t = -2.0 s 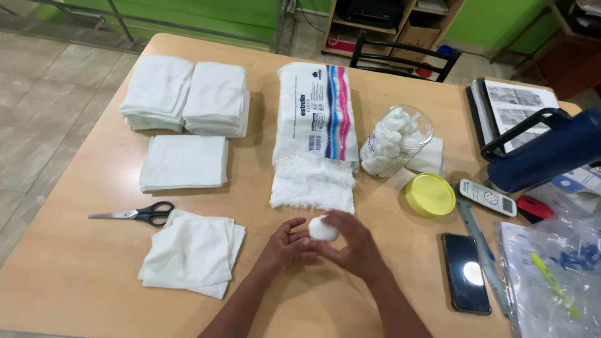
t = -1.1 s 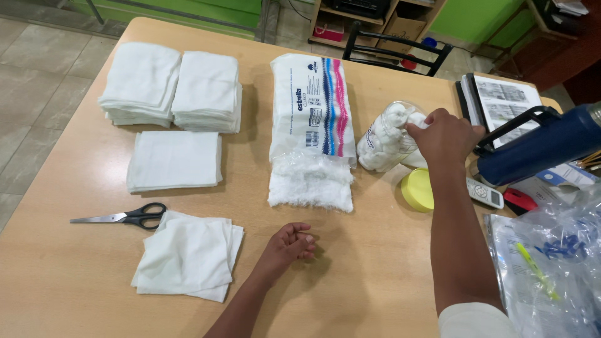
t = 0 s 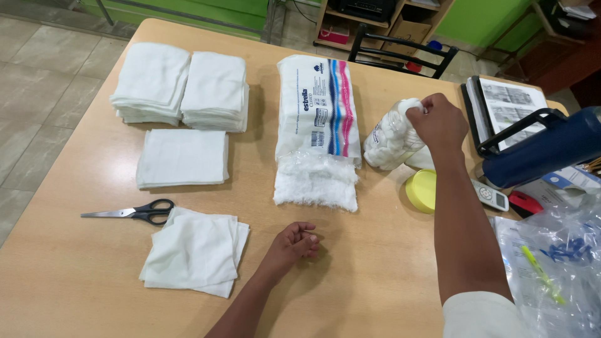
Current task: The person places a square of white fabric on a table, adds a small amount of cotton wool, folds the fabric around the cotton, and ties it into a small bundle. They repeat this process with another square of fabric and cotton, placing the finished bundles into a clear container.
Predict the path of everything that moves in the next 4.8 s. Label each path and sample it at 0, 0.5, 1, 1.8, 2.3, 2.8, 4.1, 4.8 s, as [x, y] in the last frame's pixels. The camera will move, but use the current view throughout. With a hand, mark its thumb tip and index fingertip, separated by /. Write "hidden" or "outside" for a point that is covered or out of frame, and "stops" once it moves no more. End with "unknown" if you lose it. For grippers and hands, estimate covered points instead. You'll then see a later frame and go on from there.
round white gauze and cotton bundle: [410, 108] [406, 112] [403, 110] [394, 116] hidden hidden hidden hidden
thin white gauze square: [191, 249] [191, 249] [191, 249] [191, 249] [191, 249] [201, 243] [214, 256] [244, 225]
thin white gauze square: hidden hidden hidden hidden hidden hidden [192, 271] [76, 332]
left hand: [314, 237]/[315, 230] [313, 239]/[314, 231] [312, 238]/[312, 226] [309, 246]/[311, 239] [208, 243]/[208, 239] [187, 238]/[193, 232] [174, 284]/[167, 270] [40, 313]/[31, 311]
right hand: [415, 112]/[424, 108] [430, 115]/[425, 99] [400, 120]/[401, 114] [345, 183]/[342, 178] [246, 249]/[241, 244] [240, 243]/[228, 237] [245, 243]/[248, 241] [269, 204]/[270, 203]

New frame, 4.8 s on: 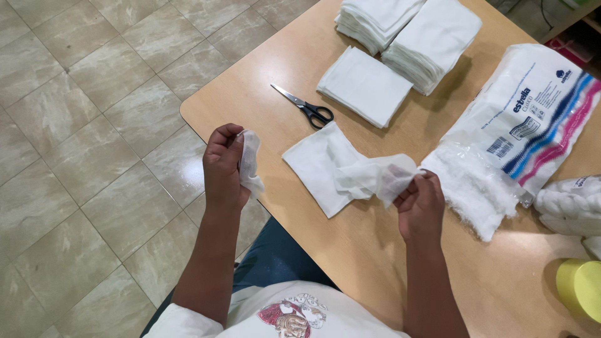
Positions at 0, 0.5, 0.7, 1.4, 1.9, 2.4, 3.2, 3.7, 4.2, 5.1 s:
thin white gauze square: [380, 178] [378, 137] [421, 168] [362, 185] [355, 218] [384, 232] [385, 220] [373, 225] [361, 229] [403, 258]
thin white gauze square: [250, 164] [281, 195] [273, 207] [277, 196] [281, 187] [280, 166] [279, 170] [303, 141] [296, 150] [296, 150]
left hand: [242, 136]/[238, 131] [293, 171]/[294, 167] [354, 198]/[337, 166] [320, 176]/[328, 165] [314, 165]/[311, 162] [294, 148]/[292, 137] [288, 155]/[280, 141] [280, 159]/[283, 141] [390, 246]/[395, 212] [447, 187]/[448, 179]
right hand: [419, 177]/[420, 177] [439, 133]/[435, 131] [459, 158]/[463, 153] [377, 185]/[374, 182] [366, 205]/[363, 206] [385, 195]/[389, 185] [385, 194]/[385, 183] [374, 172]/[383, 167] [392, 240]/[394, 236] [449, 200]/[458, 174]

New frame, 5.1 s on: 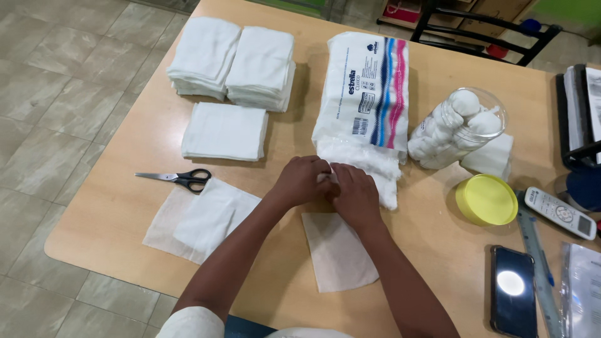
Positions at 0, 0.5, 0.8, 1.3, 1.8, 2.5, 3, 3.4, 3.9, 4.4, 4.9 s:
tuft of white cotton wool: [371, 188] [354, 187] [354, 195] [350, 192] [352, 211] [372, 225] [389, 223] [359, 246] [362, 228] [366, 229] [360, 218]
left hand: [330, 181]/[329, 173] [347, 156]/[351, 139] [347, 156]/[351, 140] [377, 172]/[381, 158] [390, 176]/[387, 156] [390, 175]/[385, 156] [364, 240]/[367, 216] [343, 260]/[342, 246] [362, 214]/[363, 206] [357, 210]/[374, 212] [354, 209]/[365, 199]
right hand: [340, 190]/[333, 166] [335, 185]/[328, 179] [348, 201]/[336, 197] [360, 197]/[354, 184] [380, 208]/[374, 189] [392, 225]/[391, 211] [404, 216]/[414, 208] [381, 221]/[379, 200] [392, 244]/[376, 239] [377, 229]/[384, 225] [362, 233]/[357, 237]

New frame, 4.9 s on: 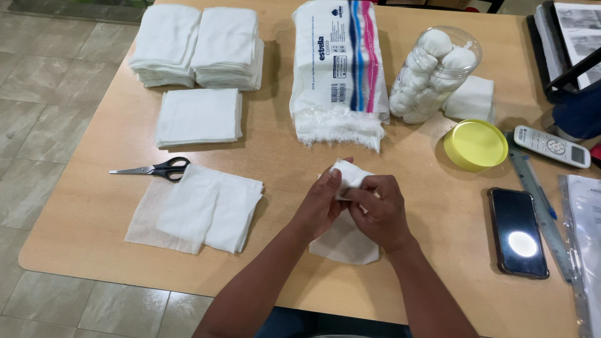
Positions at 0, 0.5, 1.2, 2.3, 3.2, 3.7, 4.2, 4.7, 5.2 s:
tuft of white cotton wool: [348, 177] [348, 181] [353, 183] [355, 186] [339, 197] [336, 196] [348, 181] [363, 181] [358, 177]
left hand: [339, 167]/[352, 159] [327, 168]/[342, 164] [339, 178]/[331, 159] [350, 203]/[359, 174] [303, 167]/[334, 184] [310, 162]/[338, 177] [366, 191]/[351, 164] [354, 185]/[357, 158] [351, 182]/[346, 191]
right hand: [353, 193]/[347, 197] [370, 179]/[370, 180] [383, 170]/[380, 171] [371, 187]/[367, 177] [348, 208]/[348, 184] [343, 201]/[350, 199] [355, 187]/[358, 196] [364, 186]/[375, 186] [357, 190]/[366, 184]

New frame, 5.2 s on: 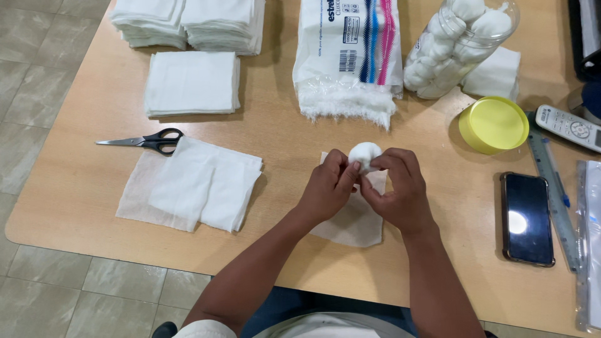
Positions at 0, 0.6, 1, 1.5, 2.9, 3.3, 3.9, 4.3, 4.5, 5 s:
thin white gauze square: [351, 214] [351, 214] [351, 214] [337, 218] [366, 223] [355, 234] [360, 231] [364, 237] [364, 235] [358, 241]
tuft of white cotton wool: [364, 157] [375, 162] [372, 183] [347, 197] hidden hidden hidden hidden hidden hidden
left hand: [357, 162]/[350, 171] [361, 170]/[353, 178] [323, 168]/[316, 155] [329, 169]/[330, 160] [357, 211]/[358, 205] [342, 209]/[346, 205] [354, 212]/[355, 210] [354, 210]/[351, 208] stops
right hand: [363, 171]/[373, 165] [380, 173]/[388, 169] [372, 198]/[386, 186] [347, 208]/[352, 198] [354, 249]/[353, 240] [356, 206]/[356, 203] [361, 200]/[361, 200] [361, 204]/[354, 199] [361, 206]/[358, 206] [359, 192]/[355, 192]

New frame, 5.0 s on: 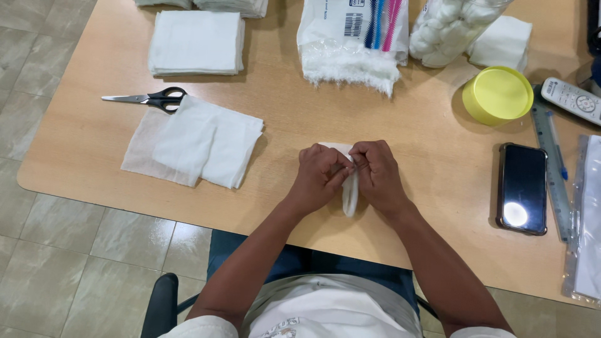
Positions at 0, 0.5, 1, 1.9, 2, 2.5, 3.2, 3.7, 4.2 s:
thin white gauze square: [348, 178] [351, 174] [344, 167] [347, 159] [346, 159] [339, 165] [346, 158] [352, 169] [344, 134]
left hand: [349, 171]/[347, 168] [350, 165]/[352, 163] [351, 166]/[349, 168] [344, 157]/[342, 157] [341, 156]/[339, 156] [321, 144]/[322, 148] [338, 160]/[339, 163] [350, 161]/[350, 157] [342, 133]/[347, 130]
right hand: [357, 153]/[353, 154] [354, 151]/[351, 151] [354, 152]/[348, 150] [355, 164]/[354, 153] [354, 161]/[356, 156] [355, 165]/[358, 169] [343, 171]/[345, 174] [359, 157]/[360, 156] [353, 123]/[352, 126]

